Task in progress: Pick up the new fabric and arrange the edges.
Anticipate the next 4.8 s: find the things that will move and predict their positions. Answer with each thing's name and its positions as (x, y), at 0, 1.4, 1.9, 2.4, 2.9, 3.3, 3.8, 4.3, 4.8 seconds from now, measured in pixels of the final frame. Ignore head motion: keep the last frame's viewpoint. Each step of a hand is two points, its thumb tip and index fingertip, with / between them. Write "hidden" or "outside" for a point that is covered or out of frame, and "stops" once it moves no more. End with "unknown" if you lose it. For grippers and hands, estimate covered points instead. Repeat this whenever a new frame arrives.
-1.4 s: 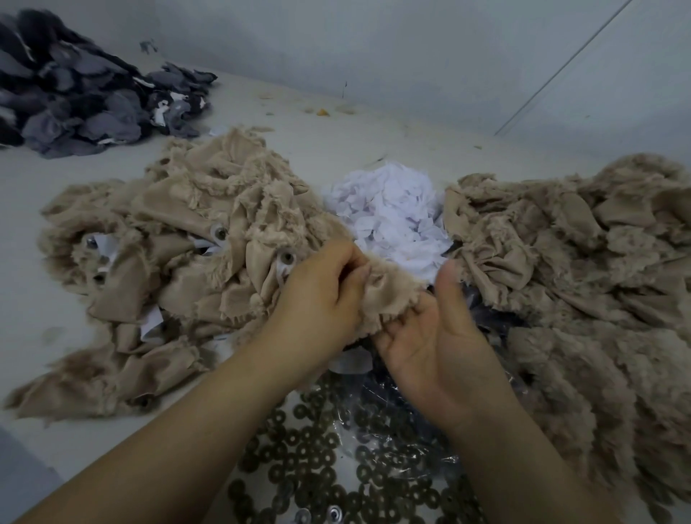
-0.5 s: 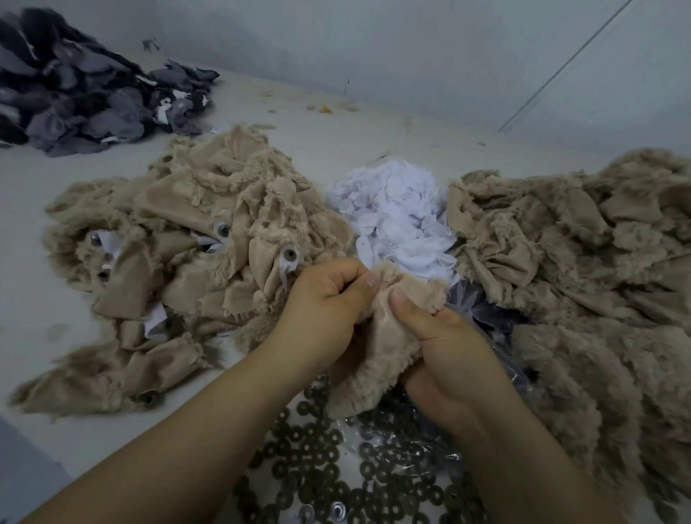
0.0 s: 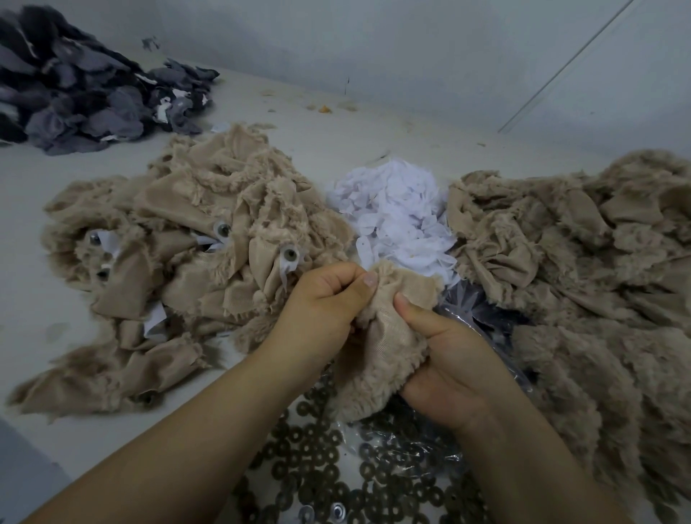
tan furry fabric piece: (380, 340) (394, 346) (392, 346) (399, 341) (400, 342) (398, 340) (403, 347) stops
left hand: (373, 272)/(366, 310) (385, 289)/(383, 311) (383, 290)/(380, 311) (382, 288)/(383, 306) (391, 298)/(386, 306) (389, 295)/(378, 311) (388, 297)/(388, 309) (400, 306)/(394, 315) (384, 306)/(379, 301)
right hand: (387, 296)/(352, 296) (466, 351)/(478, 349) (484, 331)/(474, 328) (409, 323)/(398, 310) (395, 314)/(393, 299) (412, 285)/(409, 326) (404, 292)/(399, 298) (406, 288)/(418, 315) (403, 293)/(436, 337)

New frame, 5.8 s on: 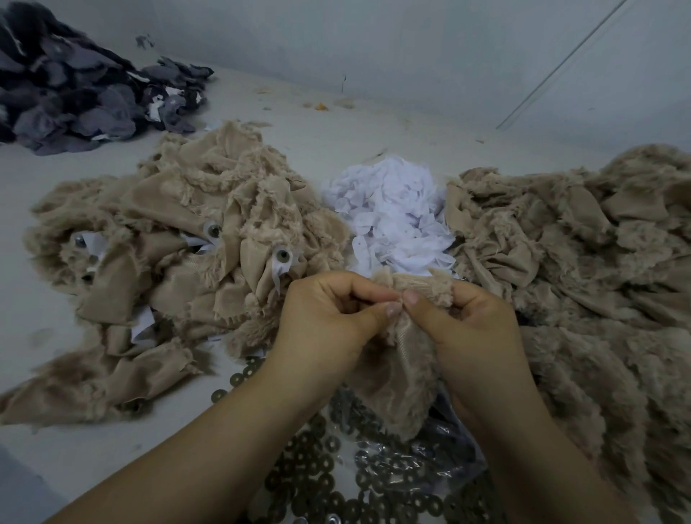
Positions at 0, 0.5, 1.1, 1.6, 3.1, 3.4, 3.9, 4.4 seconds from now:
tan furry fabric piece: (402, 357) (397, 363) (388, 353) (381, 346) (375, 348) (394, 381) (395, 387) (384, 383)
small black stud: hidden (398, 305) (403, 299) (406, 299) (398, 304) (388, 319) hidden hidden
left hand: (398, 306)/(398, 296) (393, 314)/(392, 307) (373, 346)/(359, 343) (398, 500)/(410, 494) (407, 481)/(415, 487) (379, 355)/(391, 365) (376, 331)/(383, 321) (382, 339)/(380, 319)
right hand: (405, 294)/(400, 288) (404, 298)/(395, 292) (406, 287)/(401, 280) (410, 288)/(405, 283) (405, 292)/(400, 287) (394, 303)/(391, 299) (386, 313)/(386, 306) (385, 312)/(382, 305)

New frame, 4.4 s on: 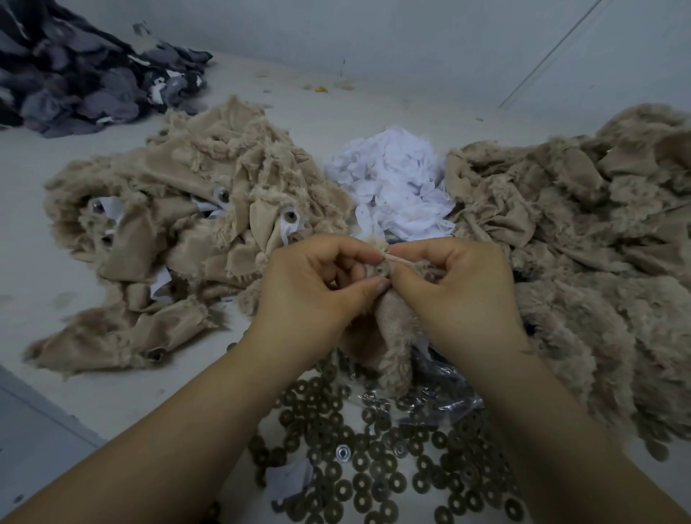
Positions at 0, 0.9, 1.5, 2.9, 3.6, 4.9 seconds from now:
tan furry fabric piece: (389, 322) (385, 320) (403, 318) (423, 331) (410, 336) (409, 339)
left hand: (386, 282)/(384, 261) (352, 330)/(355, 328) (391, 370)/(377, 364) (430, 295)/(442, 304) (404, 277)/(427, 251) (399, 281)/(415, 256)
right hand: (389, 260)/(386, 252) (404, 266)/(396, 261) (419, 258)/(410, 251) (432, 257)/(421, 247) (408, 266)/(398, 252) (404, 264)/(392, 258)

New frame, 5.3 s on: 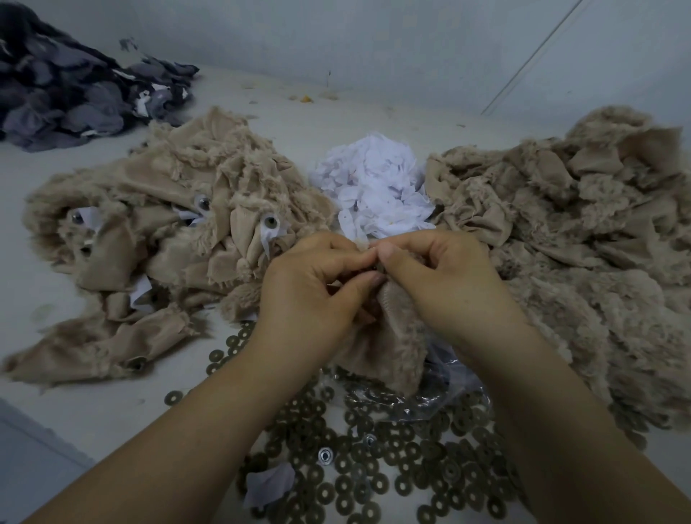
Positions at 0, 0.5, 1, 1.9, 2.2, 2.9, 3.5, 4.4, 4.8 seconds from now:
tan furry fabric piece: (391, 330) (389, 322) (391, 319) (392, 318) (388, 295) (370, 272) (377, 291) (372, 299) (362, 291)
dark ring washer: hidden hidden (377, 253) (388, 243) (392, 241) hidden hidden hidden hidden
left hand: (377, 271)/(385, 248) (376, 265)/(381, 237) (376, 259)/(376, 240) (379, 260)/(382, 248) (383, 270)/(359, 252) (343, 221)/(342, 238) (351, 232)/(356, 257) (351, 242)/(352, 269) (338, 242)/(341, 258)
right hand: (380, 247)/(363, 255) (376, 248)/(358, 244) (380, 245)/(368, 236) (387, 247)/(372, 230) (395, 244)/(377, 232) (383, 229)/(353, 255) (393, 244)/(364, 249) (366, 250)/(331, 264) (373, 238)/(345, 258)

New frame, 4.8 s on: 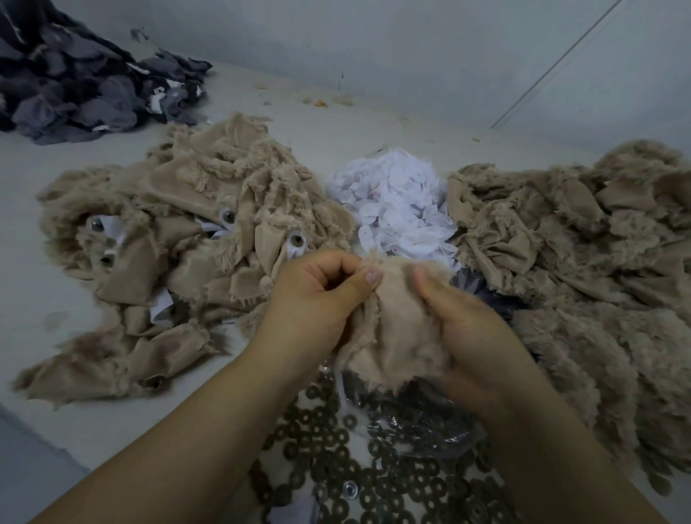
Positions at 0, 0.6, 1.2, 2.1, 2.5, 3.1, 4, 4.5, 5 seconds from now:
tan furry fabric piece: (394, 322) (343, 283) (366, 275) (367, 270) (378, 288) (395, 303) (417, 311) stops
white fabric scrap: (294, 511) (416, 340) hidden hidden hidden hidden hidden hidden hidden
left hand: (373, 270)/(377, 289) (326, 240)/(329, 256) (346, 231)/(350, 250) (351, 227)/(351, 246) (371, 249)/(371, 265) (399, 258)/(395, 274) (417, 284)/(404, 289) (411, 288)/(402, 296) (410, 273)/(418, 285)
right hand: (408, 268)/(375, 284) (422, 348)/(416, 341) (426, 337)/(416, 273) unknown

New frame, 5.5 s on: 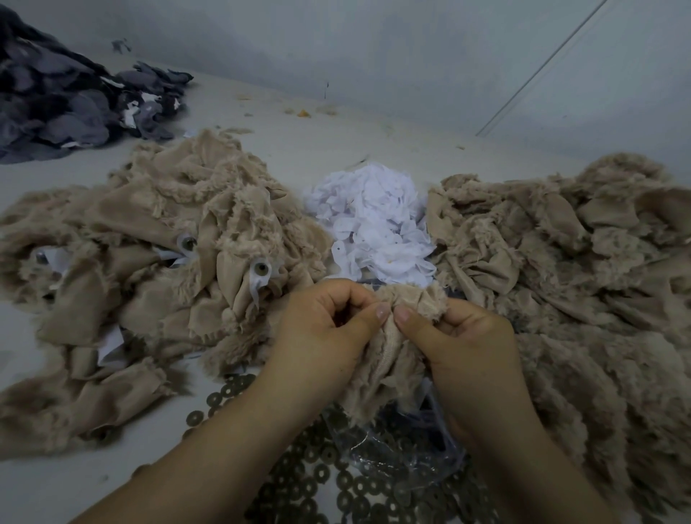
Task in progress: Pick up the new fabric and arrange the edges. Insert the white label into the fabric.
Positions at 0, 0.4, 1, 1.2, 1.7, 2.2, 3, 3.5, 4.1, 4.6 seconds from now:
tan furry fabric piece: (391, 351) (394, 355) (395, 353) (395, 355) (381, 376) (363, 360) (362, 369) (360, 371) (355, 388) (354, 385)
white fabric label: hidden hidden hidden hidden hidden hidden (365, 284) (350, 270) (368, 324) (361, 310)
small black stud: hidden hidden hidden (393, 321) (382, 328) (385, 330) (380, 338) (378, 344) (370, 351) (371, 351)
left hand: (383, 304)/(386, 323) (383, 304)/(382, 328) (383, 305)/(379, 328) (385, 310)/(381, 326) (371, 321)/(393, 321) (362, 267)/(348, 267) (361, 259)/(373, 264) (341, 252)/(350, 266) (403, 292)/(386, 304) (368, 287)/(348, 301)
right hand: (397, 311)/(392, 299) (399, 310)/(397, 307) (396, 314)/(396, 308) (398, 312)/(407, 298) (386, 323)/(380, 299) (386, 325)/(382, 315) (381, 330)/(376, 319) (380, 334)/(377, 322) (374, 338)/(361, 313) (373, 343)/(367, 317)

